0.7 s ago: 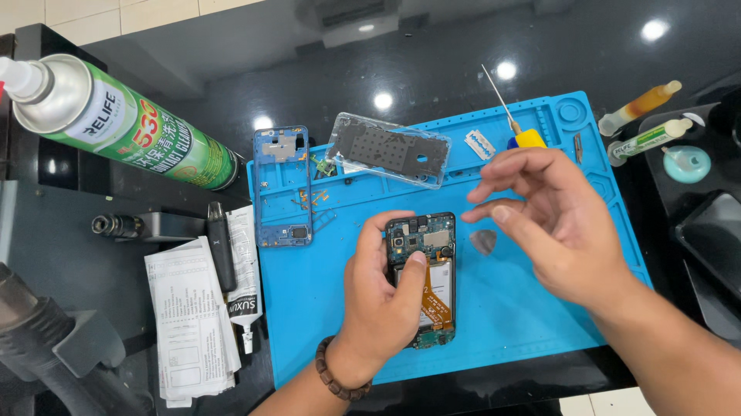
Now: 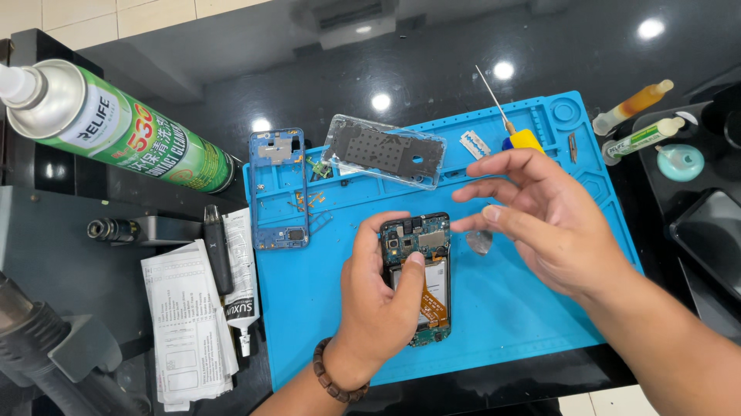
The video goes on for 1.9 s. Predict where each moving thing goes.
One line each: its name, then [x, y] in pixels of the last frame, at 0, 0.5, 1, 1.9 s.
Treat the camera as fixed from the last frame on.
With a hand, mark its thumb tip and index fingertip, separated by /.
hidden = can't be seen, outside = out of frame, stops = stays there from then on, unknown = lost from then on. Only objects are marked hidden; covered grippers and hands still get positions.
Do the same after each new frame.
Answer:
right hand: [483, 213]/[478, 173] [453, 239]/[451, 220] [458, 233]/[455, 225] [460, 228]/[462, 218]

